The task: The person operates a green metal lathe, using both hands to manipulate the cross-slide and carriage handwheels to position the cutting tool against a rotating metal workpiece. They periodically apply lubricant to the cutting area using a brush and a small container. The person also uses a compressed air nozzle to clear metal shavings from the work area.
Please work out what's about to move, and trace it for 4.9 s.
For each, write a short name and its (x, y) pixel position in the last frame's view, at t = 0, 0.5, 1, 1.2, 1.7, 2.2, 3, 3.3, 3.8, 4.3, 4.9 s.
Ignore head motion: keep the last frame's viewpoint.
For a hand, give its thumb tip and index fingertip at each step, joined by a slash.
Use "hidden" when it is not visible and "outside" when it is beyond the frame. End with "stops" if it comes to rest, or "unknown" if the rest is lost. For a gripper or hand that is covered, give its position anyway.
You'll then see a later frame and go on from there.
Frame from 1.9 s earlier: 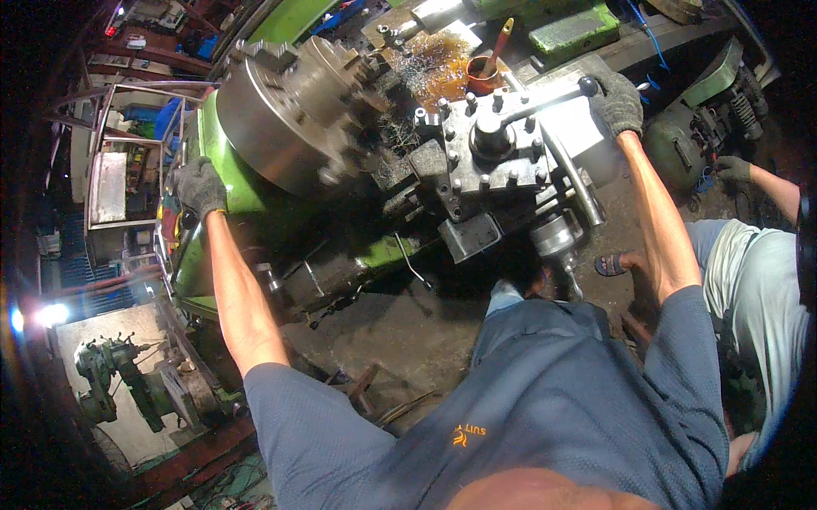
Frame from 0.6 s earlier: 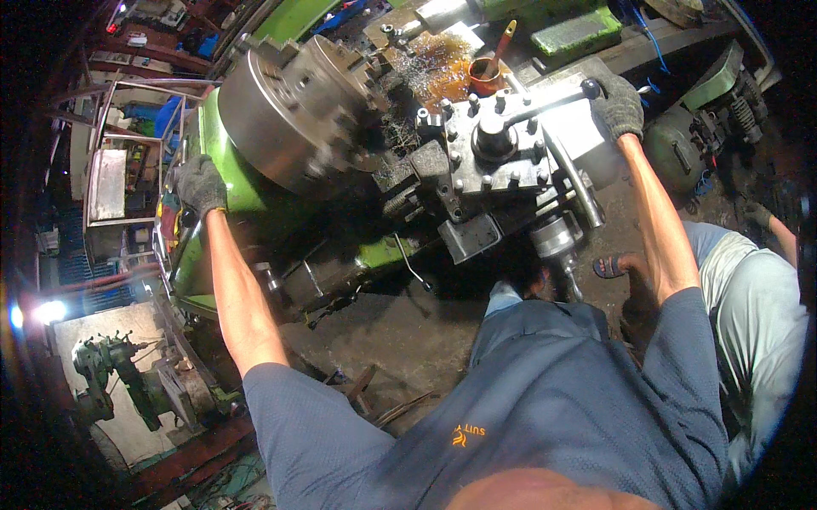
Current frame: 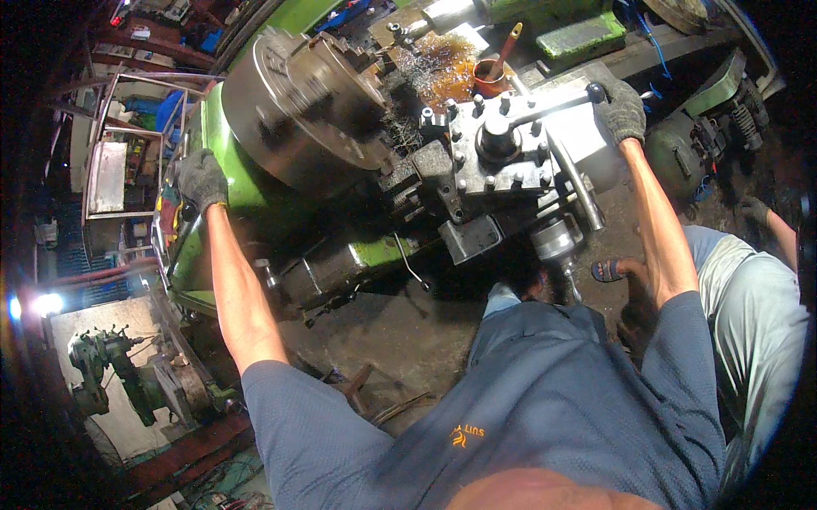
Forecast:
blue compressed air gun: (640, 17) (640, 17) (640, 17) (640, 17) (640, 17) (640, 17) (640, 17) (640, 17) (640, 17) (640, 17) (663, 20)
left hand: (207, 156)/(208, 153) (208, 157)/(209, 153) (208, 157)/(209, 153) (208, 157)/(209, 153) (210, 157)/(209, 154) (202, 167)/(200, 162) (180, 187)/(172, 176) (186, 178)/(176, 169) (187, 182)/(177, 170) (194, 206)/(182, 200) (520, 125)/(491, 121)
right hand: (597, 87)/(600, 81) (597, 88)/(600, 82) (597, 88)/(600, 81) (598, 89)/(601, 82) (605, 67)/(610, 66) outside outside outside outside outside (646, 30)/(652, 34)

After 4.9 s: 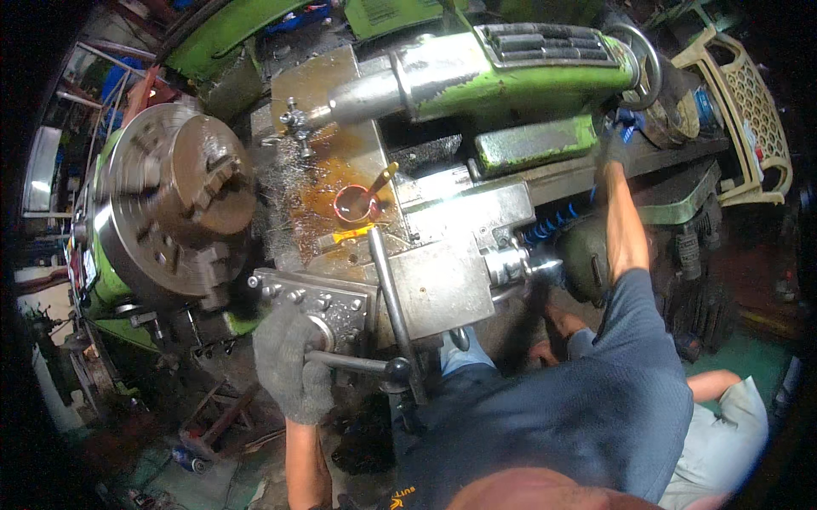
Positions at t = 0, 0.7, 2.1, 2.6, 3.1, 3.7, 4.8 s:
blue compressed air gun: (627, 122) (601, 120) (324, 181) (333, 178) (300, 173) (298, 172) (294, 167)
left hand: (323, 361)/(305, 328) (320, 344)/(310, 325) stops
right hand: (600, 124)/(606, 128) (560, 137)/(558, 100) (355, 210)/(375, 180) (360, 204)/(377, 177) (321, 206)/(339, 176) (307, 201)/(310, 169) (303, 201)/(322, 194)

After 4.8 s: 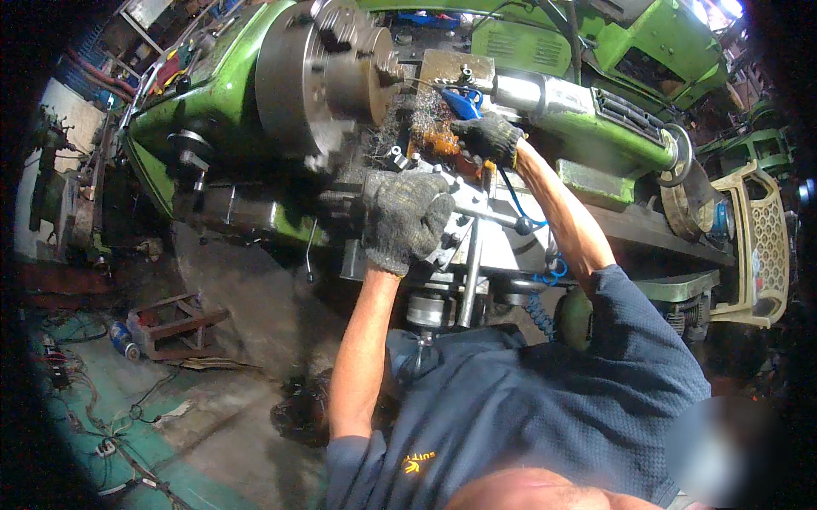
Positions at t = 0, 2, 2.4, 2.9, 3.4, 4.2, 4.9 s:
blue compressed air gun: (461, 103) (750, 231) (664, 208) (645, 197) (647, 195) hidden hidden
thin bent control lever with black knob: (309, 252) hidden hidden hidden hidden (329, 265) (315, 255)
left hand: (445, 200)/(441, 186) (410, 203)/(399, 188) (401, 207)/(393, 191) (406, 209)/(395, 198) (421, 210)/(418, 196) (330, 274)/(331, 280) (318, 270)/(319, 273)
right hand: (449, 129)/(460, 135) (760, 211)/(755, 203) (648, 207)/(651, 212) (635, 193)/(641, 196) (634, 209)/(641, 215) (581, 236)/(587, 233) (574, 230)/(576, 236)

